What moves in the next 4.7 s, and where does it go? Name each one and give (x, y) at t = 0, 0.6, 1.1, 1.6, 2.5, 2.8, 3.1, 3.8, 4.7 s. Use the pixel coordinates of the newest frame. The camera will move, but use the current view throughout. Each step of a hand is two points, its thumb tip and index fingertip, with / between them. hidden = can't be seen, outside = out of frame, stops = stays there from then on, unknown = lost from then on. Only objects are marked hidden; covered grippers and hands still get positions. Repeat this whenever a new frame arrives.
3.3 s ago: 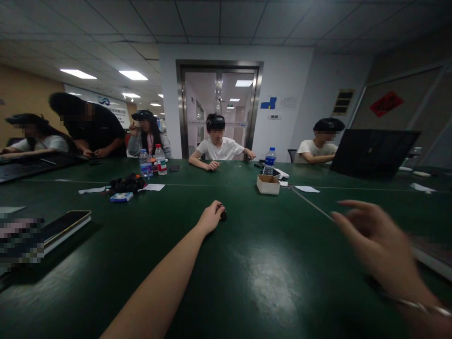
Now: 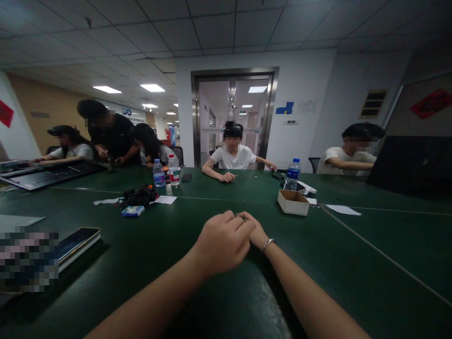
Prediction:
small black device: hidden (238, 222) (233, 222) (237, 223) (236, 220) (235, 219) (236, 219) (238, 223) (244, 229)
small silver USB drive: hidden hidden hidden hidden hidden (225, 218) (226, 218) (229, 219) (232, 226)
left hand: (247, 240)/(256, 230) (236, 221)/(236, 215) (231, 220)/(231, 218) (233, 223)/(231, 220) (231, 217)/(231, 217) (230, 215)/(231, 216) (230, 215)/(231, 215) (232, 216)/(234, 215) (239, 226)/(238, 221)

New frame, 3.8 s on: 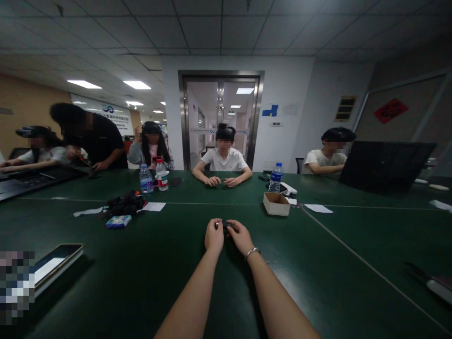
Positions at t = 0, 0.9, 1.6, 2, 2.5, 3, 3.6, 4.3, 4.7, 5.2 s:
small silver USB drive: (217, 225) (220, 233) stops
left hand: (220, 222)/(221, 221) (226, 232)/(225, 227) (226, 230)/(226, 229) (224, 230)/(223, 231) (222, 228)/(222, 235) (218, 227)/(220, 230) (223, 230)/(224, 231) (224, 232)/(224, 232) (223, 230)/(222, 233) (222, 228)/(223, 232)
right hand: (228, 227)/(226, 222) (228, 237)/(226, 232) (226, 234)/(225, 231) (225, 237)/(225, 232) (226, 239)/(226, 233) (228, 239)/(226, 233) (228, 235)/(227, 227) stops

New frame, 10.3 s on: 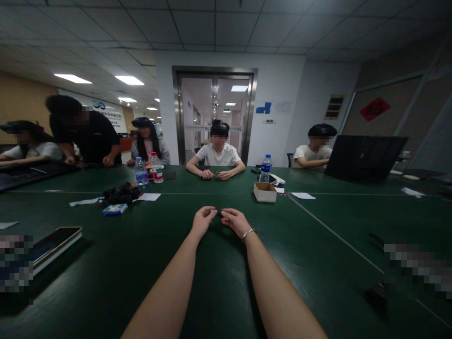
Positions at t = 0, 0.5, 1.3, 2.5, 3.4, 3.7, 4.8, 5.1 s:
small black device: (220, 213) (220, 213) (220, 213) (217, 223) (218, 220) stops
right hand: (222, 213)/(222, 210) (222, 212)/(222, 211) (221, 214)/(222, 211) (215, 229)/(218, 222) (216, 225)/(215, 220) stops

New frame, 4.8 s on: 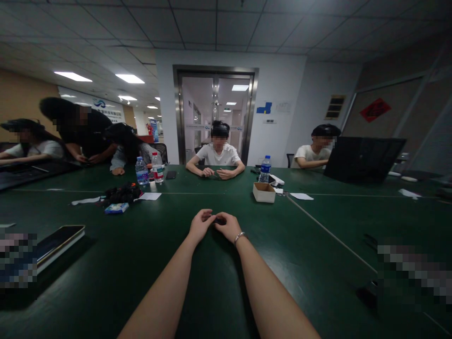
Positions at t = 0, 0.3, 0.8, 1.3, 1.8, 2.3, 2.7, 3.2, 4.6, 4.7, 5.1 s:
left hand: (214, 218)/(212, 211) (213, 217)/(211, 210) (213, 219)/(213, 213) (213, 215)/(214, 212) (212, 213)/(212, 225) (212, 215)/(213, 216) stops

